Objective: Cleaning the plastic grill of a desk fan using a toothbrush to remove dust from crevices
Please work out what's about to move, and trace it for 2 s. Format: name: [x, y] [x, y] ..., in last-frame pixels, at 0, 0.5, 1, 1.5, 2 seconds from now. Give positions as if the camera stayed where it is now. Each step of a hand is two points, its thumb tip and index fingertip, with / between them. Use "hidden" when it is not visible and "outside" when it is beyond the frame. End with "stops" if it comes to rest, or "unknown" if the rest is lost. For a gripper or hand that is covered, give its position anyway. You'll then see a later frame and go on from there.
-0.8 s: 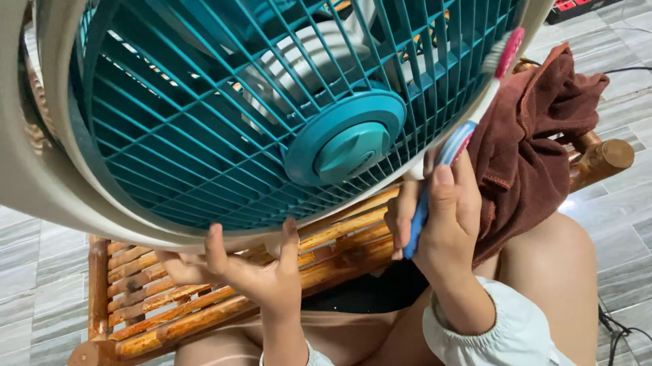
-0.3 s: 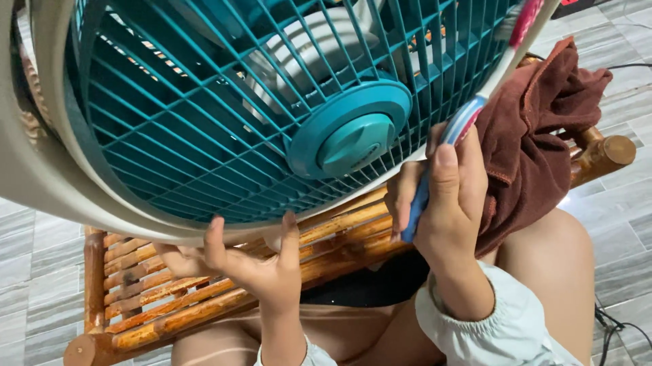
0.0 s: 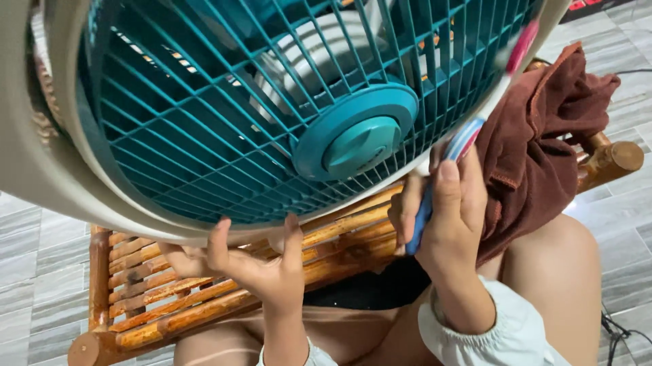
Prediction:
blue, white and pink toothbrush: [469, 135] [471, 131] [453, 152] [450, 167] [435, 170]
right hand: [452, 165]/[433, 162] [448, 168]/[433, 148] [430, 179]/[419, 165] [427, 191]/[415, 179] [411, 198]/[399, 198]

